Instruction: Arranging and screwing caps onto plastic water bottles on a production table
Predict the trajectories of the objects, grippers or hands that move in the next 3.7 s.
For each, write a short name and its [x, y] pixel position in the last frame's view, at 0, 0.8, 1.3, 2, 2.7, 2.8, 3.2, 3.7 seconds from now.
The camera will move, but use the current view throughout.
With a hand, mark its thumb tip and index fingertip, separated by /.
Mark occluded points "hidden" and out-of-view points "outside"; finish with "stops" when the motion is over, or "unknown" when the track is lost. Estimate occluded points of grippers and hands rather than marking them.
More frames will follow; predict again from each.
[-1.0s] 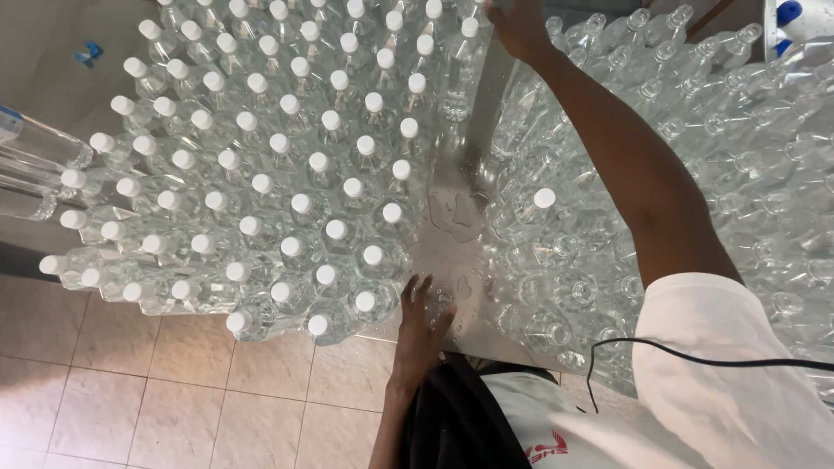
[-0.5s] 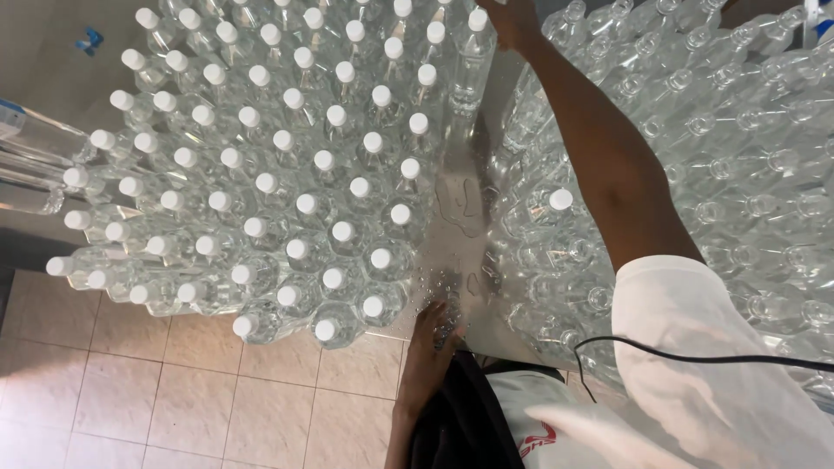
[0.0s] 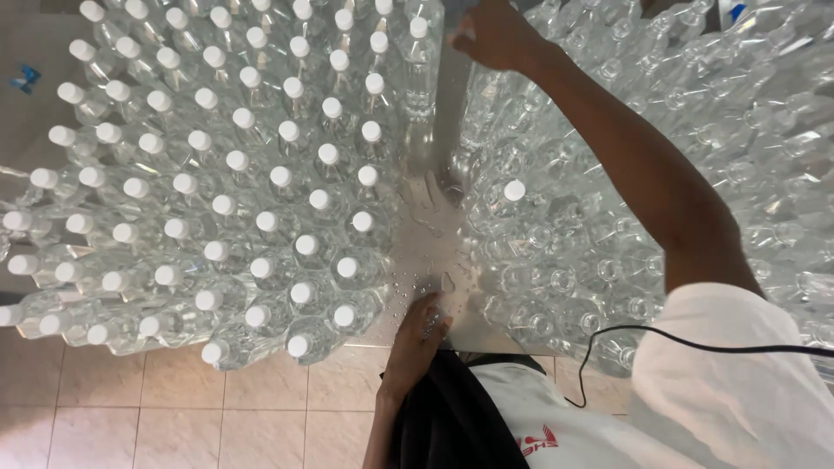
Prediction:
clear water bottle with white cap: [496, 216] [468, 254] [451, 272] [459, 279] [465, 342] [474, 311] [476, 239] [433, 132]
left hand: [446, 318]/[439, 292] [485, 300]/[457, 222] [450, 260]/[466, 258] [468, 295]/[464, 266] [454, 369]/[501, 339] [500, 349]/[497, 290] [498, 270]/[447, 224] [439, 335]/[421, 298]

